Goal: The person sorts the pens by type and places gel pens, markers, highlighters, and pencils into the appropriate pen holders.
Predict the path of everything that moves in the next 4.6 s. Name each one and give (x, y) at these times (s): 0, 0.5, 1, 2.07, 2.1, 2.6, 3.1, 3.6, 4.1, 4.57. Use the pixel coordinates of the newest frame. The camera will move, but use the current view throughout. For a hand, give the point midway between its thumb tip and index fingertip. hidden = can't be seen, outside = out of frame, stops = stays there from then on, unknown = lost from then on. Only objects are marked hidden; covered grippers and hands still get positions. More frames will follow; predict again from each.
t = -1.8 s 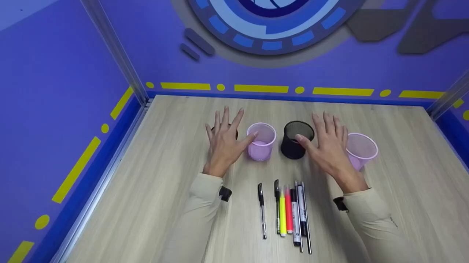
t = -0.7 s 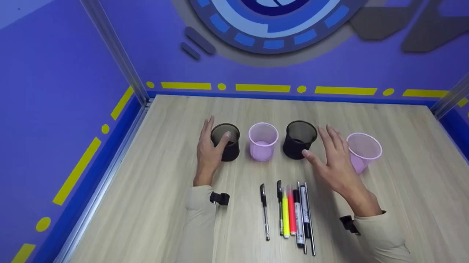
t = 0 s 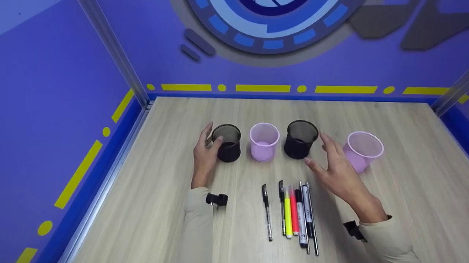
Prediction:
black pencil: (312, 218) (312, 218) (312, 218) (312, 218) (312, 218) (313, 219) (316, 217) (327, 213) (329, 205) (328, 192)
right hand: (315, 149) (314, 157) (315, 170) (314, 191) (314, 191) (314, 194) (316, 197) (321, 197) (323, 189) (326, 178)

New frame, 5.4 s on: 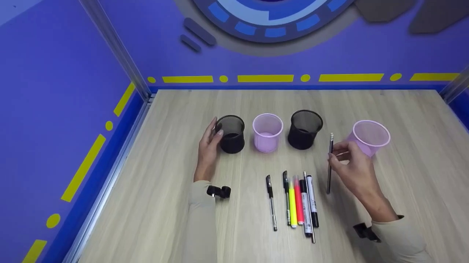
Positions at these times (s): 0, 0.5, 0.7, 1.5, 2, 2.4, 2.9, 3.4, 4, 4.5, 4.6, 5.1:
black pencil: (330, 164) (330, 159) (330, 159) (322, 146) (308, 133) (300, 127) (289, 121) (281, 110) (270, 100) (261, 95) (258, 94) (247, 96)
right hand: (334, 155) (336, 157) (335, 157) (326, 144) (313, 131) (305, 125) (293, 117) (286, 108) (276, 95) (267, 88) (264, 88) (252, 88)

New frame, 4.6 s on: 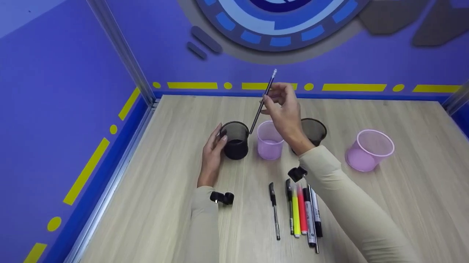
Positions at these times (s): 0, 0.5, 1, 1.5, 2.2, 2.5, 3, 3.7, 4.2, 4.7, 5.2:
black pencil: (263, 102) (251, 103) (242, 110) (240, 119) (238, 125) (238, 128) (234, 131) stops
right hand: (269, 96) (257, 95) (245, 102) (243, 112) (242, 118) (241, 122) (240, 123) (244, 121) (251, 122) (254, 126) (262, 133)

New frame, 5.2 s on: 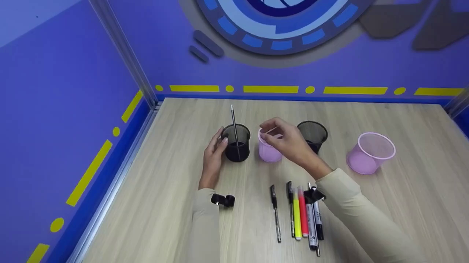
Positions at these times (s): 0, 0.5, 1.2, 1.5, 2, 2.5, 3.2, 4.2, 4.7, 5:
right hand: (263, 136) (273, 147) (287, 153) (296, 154) (306, 161) (311, 170) (315, 181) stops

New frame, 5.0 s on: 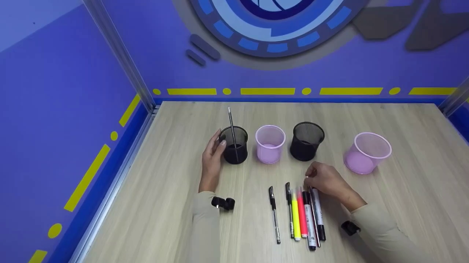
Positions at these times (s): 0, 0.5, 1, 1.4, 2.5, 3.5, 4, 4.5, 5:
red pencil: (313, 212) (315, 212) (317, 210) (321, 197) (320, 167) (320, 167) (315, 156) (300, 147) (286, 133)
white marker with black cap: (319, 213) (321, 214) (324, 215) (332, 214) (340, 219) stops
right hand: (309, 182) (309, 182) (310, 181) (315, 168) (330, 149) (322, 165) (319, 154) (305, 143) (291, 131)

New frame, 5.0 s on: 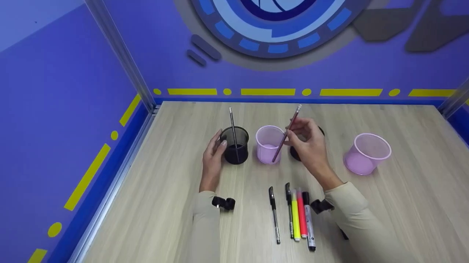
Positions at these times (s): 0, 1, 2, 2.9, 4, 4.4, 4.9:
red pencil: (287, 134) (260, 116) (240, 126) (234, 135) stops
right hand: (292, 132) (265, 112) (244, 124) (236, 131) (236, 127) (240, 127) (251, 127)

